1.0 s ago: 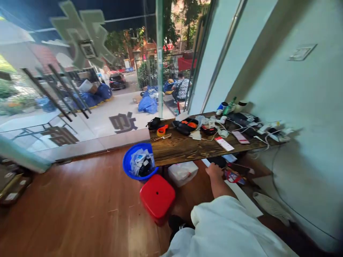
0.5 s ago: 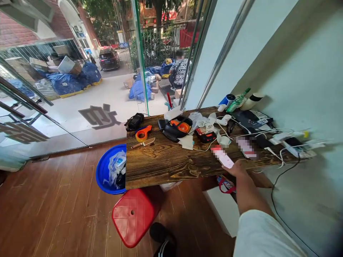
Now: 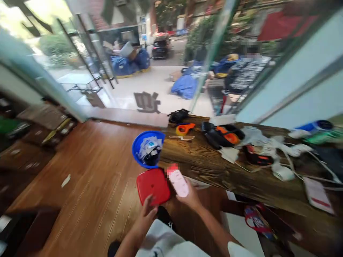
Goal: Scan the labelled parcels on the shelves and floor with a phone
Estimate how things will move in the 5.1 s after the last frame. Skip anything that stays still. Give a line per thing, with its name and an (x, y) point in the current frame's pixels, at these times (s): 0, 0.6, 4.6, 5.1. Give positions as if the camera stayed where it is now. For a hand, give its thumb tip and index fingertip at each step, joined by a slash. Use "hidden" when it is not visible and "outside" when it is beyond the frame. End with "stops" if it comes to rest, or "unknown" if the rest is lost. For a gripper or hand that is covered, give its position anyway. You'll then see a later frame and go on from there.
left hand: (155, 208)/(153, 198) outside unknown

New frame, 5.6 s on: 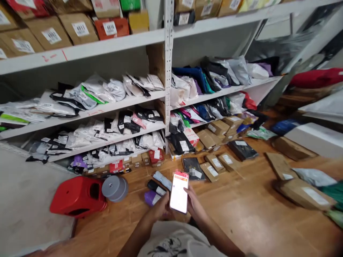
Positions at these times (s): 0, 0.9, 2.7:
smartphone with red and white screen: (180, 192) (172, 188) (183, 181)
left hand: (168, 190)/(180, 198) (162, 189)/(171, 183) unknown
right hand: (183, 189)/(181, 182) (175, 191)/(173, 184) (185, 183)/(181, 179)

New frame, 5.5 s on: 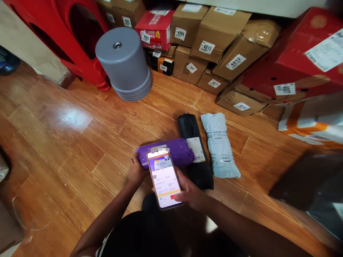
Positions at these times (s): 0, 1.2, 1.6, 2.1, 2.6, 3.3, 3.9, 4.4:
smartphone with red and white screen: (165, 178) (243, 217) (253, 208) outside (248, 190) (206, 154) stops
purple plastic parcel: (166, 153) (163, 150) (165, 145) stops
long black plastic parcel: (195, 150) (195, 150) (211, 148) (242, 143) (203, 141) (200, 130) stops
left hand: (151, 166)/(139, 154) (145, 136)/(148, 131) unknown
right hand: (174, 197)/(163, 166) (258, 229)/(232, 197) (270, 224)/(246, 193) outside/(328, 220) (266, 200)/(246, 177) (212, 152)/(203, 146) (212, 151)/(203, 145) (213, 158)/(204, 146)

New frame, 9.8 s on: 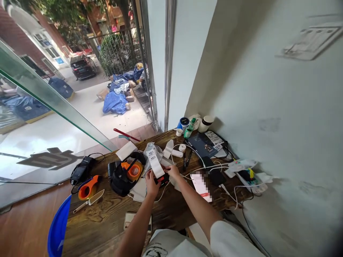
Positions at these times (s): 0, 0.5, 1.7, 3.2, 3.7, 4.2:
strip of white printed labels: (155, 161) (155, 161) (162, 167) (166, 181) (166, 190) (159, 181)
left hand: (158, 182)/(153, 170) (159, 183)/(148, 172) (161, 173)/(163, 171) (163, 206)/(163, 197) (165, 228)/(164, 226) (160, 216)/(157, 214)
right hand: (164, 165)/(164, 163) (164, 162)/(164, 160) (167, 168)/(167, 166) (175, 152)/(177, 153) (172, 157)/(173, 155) (157, 193)/(159, 191)

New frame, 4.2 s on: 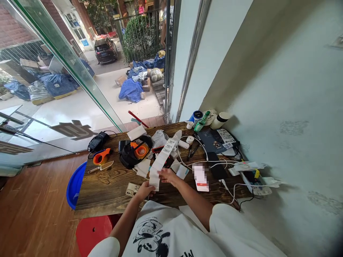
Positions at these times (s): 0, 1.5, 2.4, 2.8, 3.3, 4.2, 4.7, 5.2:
strip of white printed labels: (162, 160) (166, 146) (164, 148) (166, 148) (170, 153) (161, 165) (160, 166) (163, 189)
left hand: (158, 188)/(156, 186) (163, 146)/(162, 147) (160, 157)/(160, 157) (161, 159)/(161, 158) (163, 155)/(164, 157) (159, 157)/(158, 160) (162, 167)/(159, 168) (167, 191)/(160, 197)
right hand: (159, 169)/(161, 168) (162, 152)/(163, 149) (167, 157)/(165, 149) (165, 158)/(164, 150) (169, 157)/(173, 161) (159, 159)/(160, 163) (163, 171)/(165, 168) (167, 195)/(168, 192)

